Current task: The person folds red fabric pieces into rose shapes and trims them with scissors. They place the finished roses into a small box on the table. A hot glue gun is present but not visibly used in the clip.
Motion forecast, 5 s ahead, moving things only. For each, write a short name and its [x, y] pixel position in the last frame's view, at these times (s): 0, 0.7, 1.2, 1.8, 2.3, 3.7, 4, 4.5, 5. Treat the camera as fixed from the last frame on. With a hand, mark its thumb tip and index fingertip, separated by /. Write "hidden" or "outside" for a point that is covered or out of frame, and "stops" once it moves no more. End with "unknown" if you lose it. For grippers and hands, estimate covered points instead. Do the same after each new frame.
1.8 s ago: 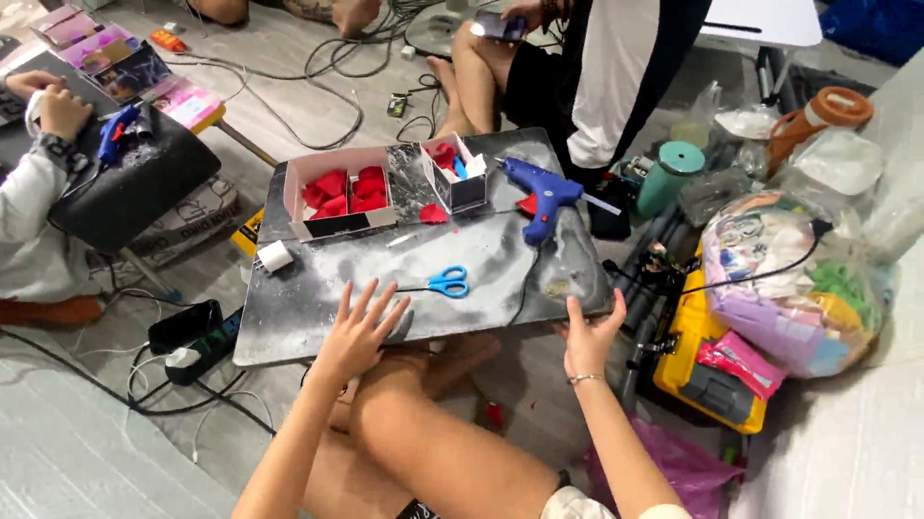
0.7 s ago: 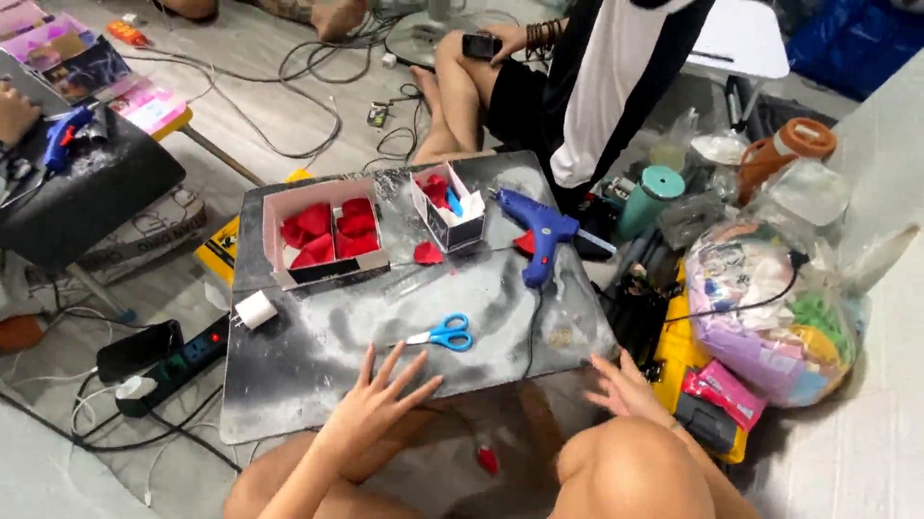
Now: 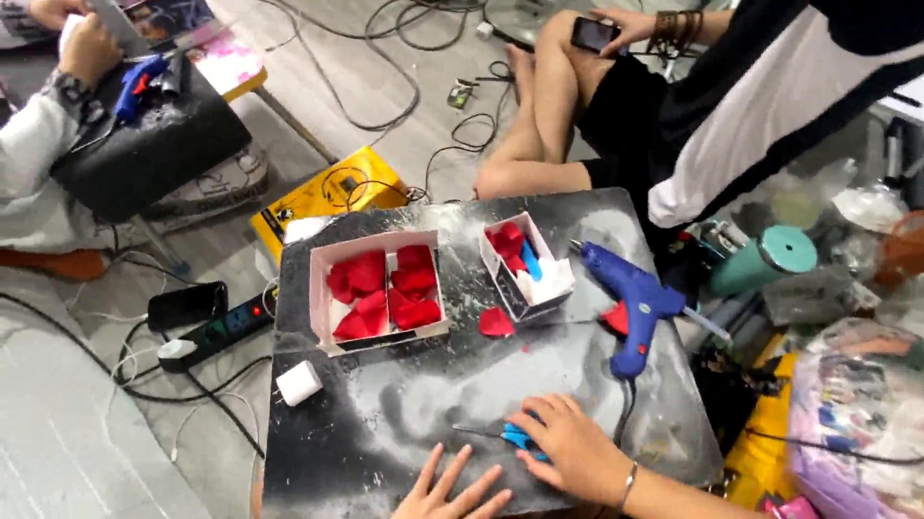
blue-handled scissors: [510, 437] [514, 425] [506, 467] [518, 514] outside hidden hidden outside outside
red fabric petal: hidden hidden hidden hidden [533, 393] [507, 496] [523, 514] [543, 502] outside
left hand: outside/[510, 489] [340, 327]/[357, 300] [340, 327]/[350, 297] [329, 321]/[348, 299] [506, 460]/[500, 456] [512, 496]/[515, 490] [525, 517]/[542, 517] [512, 502]/[556, 502] outside/[590, 518]
right hand: [521, 452]/[510, 422] [538, 436]/[534, 419] [506, 433]/[515, 420] [502, 472]/[503, 463] [600, 468]/[603, 361] outside/[503, 479] outside/[528, 480] outside/[550, 451] [697, 453]/[655, 447]

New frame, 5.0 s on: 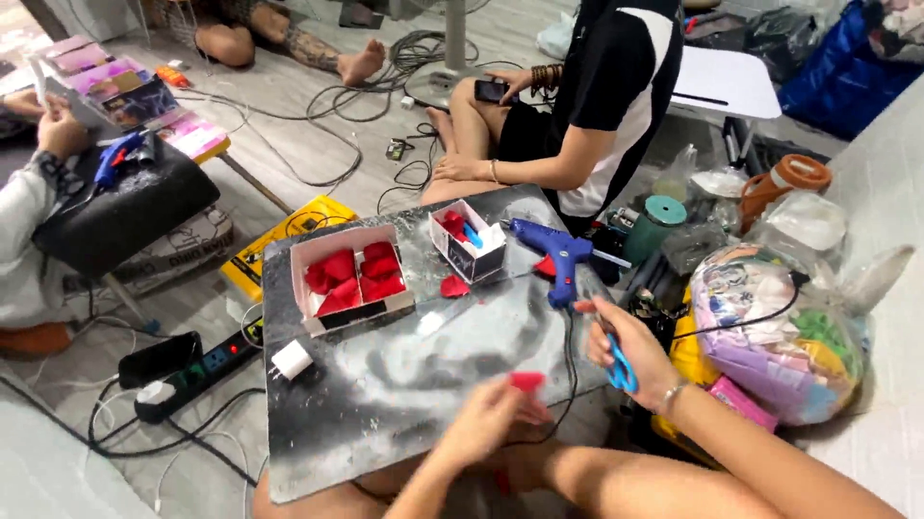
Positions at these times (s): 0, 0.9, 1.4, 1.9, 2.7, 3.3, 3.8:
blue-handled scissors: [615, 356] [552, 330] [551, 335] [587, 346] [503, 247] [467, 240] [459, 226]
red fabric petal: [525, 382] hidden hidden [379, 463] [388, 221] [407, 229] [414, 244]
right hand: [597, 297]/[573, 308] [534, 323]/[553, 341] [539, 329]/[554, 345] [578, 330]/[575, 346] [483, 255]/[485, 235] [437, 250]/[425, 207] [431, 230]/[398, 216]

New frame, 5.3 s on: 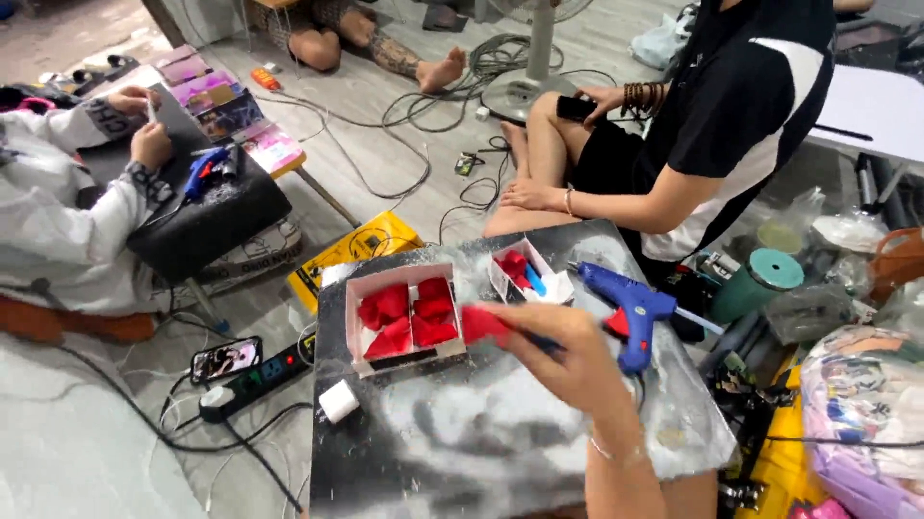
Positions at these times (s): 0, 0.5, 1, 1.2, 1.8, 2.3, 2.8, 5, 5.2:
blue-handled scissors: [540, 342] [548, 513] outside [547, 512] [545, 509] [546, 506] [544, 504] [566, 444] [554, 476]
red fabric petal: [481, 323] [515, 448] [521, 454] [517, 443] [514, 440] [515, 437] [505, 440] [556, 378] [524, 413]
red fabric rosebud with white base: hidden hidden hidden hidden hidden hidden outside [531, 510] [531, 510]
right hand: [496, 338]/[478, 308] [524, 453]/[524, 477] [533, 456]/[546, 499] [526, 458]/[499, 446] [524, 455]/[498, 447] [524, 450]/[497, 439] [516, 454]/[488, 449] [565, 389]/[550, 375] [531, 419]/[517, 409]

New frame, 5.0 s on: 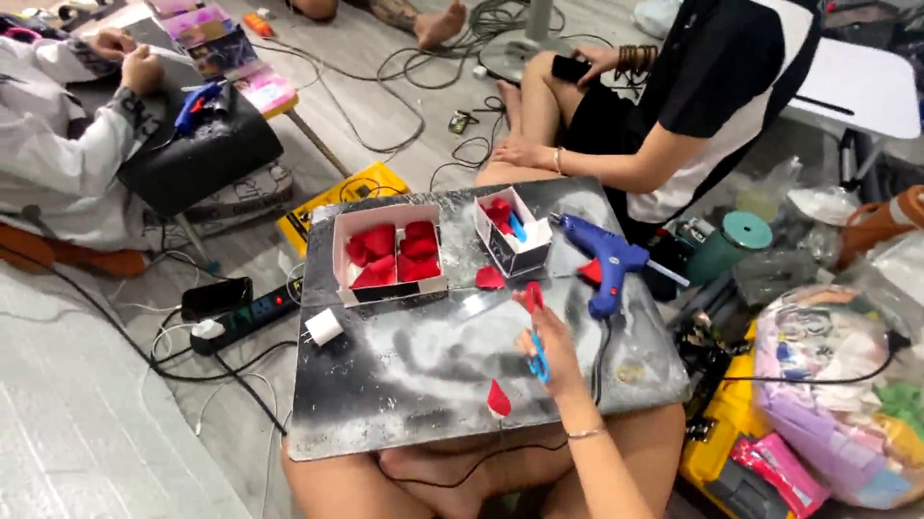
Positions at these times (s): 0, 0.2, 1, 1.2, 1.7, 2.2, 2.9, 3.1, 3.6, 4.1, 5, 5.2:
blue-handled scissors: [537, 355] [524, 379] [480, 304] [478, 311] [492, 304] [495, 310] [490, 293] [489, 289] [482, 292] [482, 293] [482, 295] [483, 313]
red fabric petal: [531, 297] [501, 326] [454, 255] [456, 264] [477, 254] [477, 262] [465, 266] [462, 267] [460, 276] [459, 279] [448, 270] [455, 265]
right hand: [539, 307]/[526, 294] [507, 332]/[495, 322] [458, 267]/[449, 267] [459, 274]/[448, 274] [480, 260]/[469, 254] [480, 265]/[479, 254] [467, 274]/[466, 262] [466, 274]/[463, 262] [458, 281]/[459, 247] [466, 284]/[455, 266] [460, 280]/[453, 258] [469, 275]/[460, 259]

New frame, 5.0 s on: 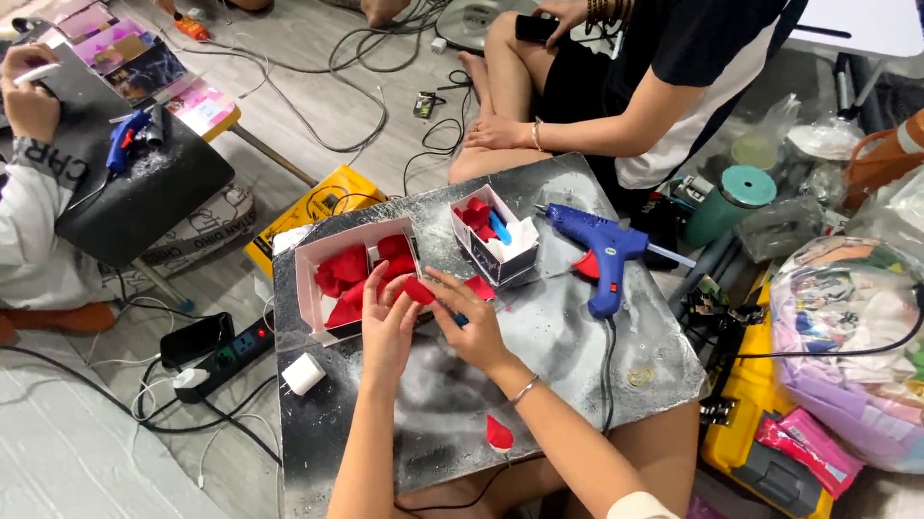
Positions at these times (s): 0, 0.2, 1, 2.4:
blue-handled scissors: [458, 317] [464, 333] [460, 344] hidden
left hand: [409, 291]/[385, 264] [409, 289]/[421, 303] [411, 296]/[425, 315] [401, 299]/[420, 312]

